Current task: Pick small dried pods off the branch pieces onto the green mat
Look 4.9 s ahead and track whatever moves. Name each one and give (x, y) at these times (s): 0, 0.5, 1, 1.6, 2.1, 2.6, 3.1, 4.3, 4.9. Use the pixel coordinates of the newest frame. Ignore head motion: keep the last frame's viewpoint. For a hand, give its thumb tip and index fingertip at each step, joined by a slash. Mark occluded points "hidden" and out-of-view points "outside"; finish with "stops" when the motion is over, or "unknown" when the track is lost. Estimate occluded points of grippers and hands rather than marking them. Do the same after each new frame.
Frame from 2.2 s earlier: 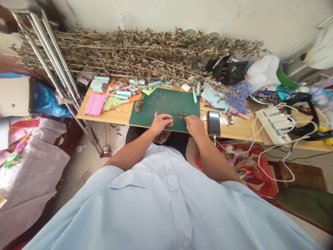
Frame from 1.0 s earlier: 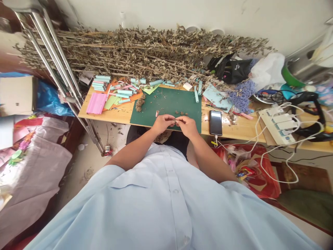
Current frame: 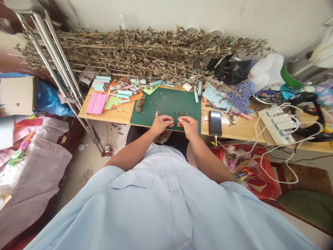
left hand: (176, 122)/(173, 121) (175, 123)/(173, 122) (176, 118)/(174, 118) (175, 119)/(173, 119) (175, 120)/(173, 119) (175, 120)/(172, 120) (171, 120)/(173, 120) (159, 116)/(157, 109) (162, 118)/(162, 117)
right hand: (178, 118)/(178, 118) (177, 117)/(174, 117) (175, 120)/(173, 119) (175, 121)/(172, 121) (175, 121)/(172, 121) (174, 121)/(173, 121) (182, 120)/(182, 119) stops

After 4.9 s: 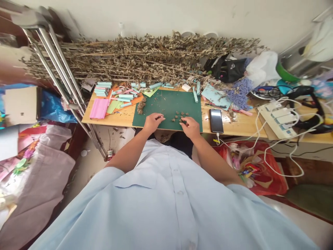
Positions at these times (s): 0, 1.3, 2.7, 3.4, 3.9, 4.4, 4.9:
small brown dried herb piece: (181, 122) (166, 118) hidden hidden hidden hidden hidden
right hand: (181, 123)/(181, 120) (167, 118)/(167, 118) (166, 119)/(164, 120) (166, 119)/(164, 121) (165, 120)/(164, 115) (165, 118)/(165, 118) (165, 119)/(164, 120)

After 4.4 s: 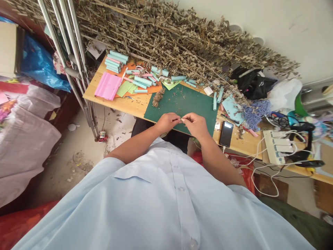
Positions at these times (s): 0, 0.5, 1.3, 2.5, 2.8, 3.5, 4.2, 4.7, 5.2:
right hand: (183, 119)/(182, 119) (183, 120)/(181, 121) (184, 119)/(181, 121) (184, 119)/(180, 114) (183, 121)/(177, 115) (183, 122)/(177, 119) (183, 123)/(179, 117) (189, 126)/(190, 121) (187, 122)/(185, 121)

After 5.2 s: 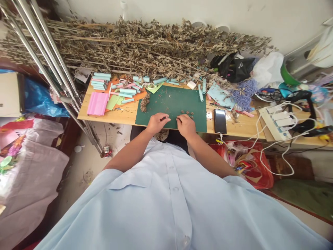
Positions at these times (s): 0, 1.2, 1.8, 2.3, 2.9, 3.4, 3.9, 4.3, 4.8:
right hand: (178, 119)/(176, 119) (172, 119)/(170, 121) (171, 119)/(169, 120) (171, 119)/(170, 121) (171, 119)/(168, 120) (170, 118)/(169, 120) (170, 118)/(168, 117) (171, 120)/(168, 122) (170, 119)/(168, 121)

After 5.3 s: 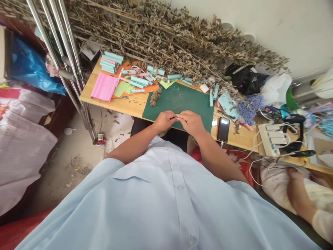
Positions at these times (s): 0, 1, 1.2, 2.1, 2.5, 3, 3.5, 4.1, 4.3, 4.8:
right hand: (179, 118)/(175, 117) (177, 118)/(175, 119) (176, 117)/(177, 116) (176, 120)/(174, 118) (179, 118)/(178, 117) (178, 121)/(175, 119) (179, 121)/(176, 120) (193, 117)/(191, 114) (195, 119)/(193, 118) (190, 118)/(186, 118)

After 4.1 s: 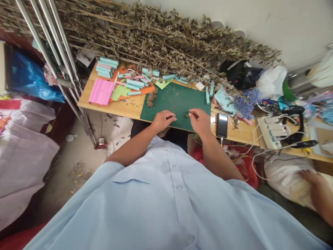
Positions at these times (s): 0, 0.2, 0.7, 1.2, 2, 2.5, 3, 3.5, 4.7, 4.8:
right hand: (190, 115)/(188, 112) (192, 118)/(191, 116) (187, 117)/(184, 116) (177, 117)/(176, 118) (176, 117)/(174, 116) (178, 119)/(174, 120) (176, 118)/(174, 119) (176, 118)/(174, 119) (172, 116)/(176, 117) (174, 115)/(176, 116)

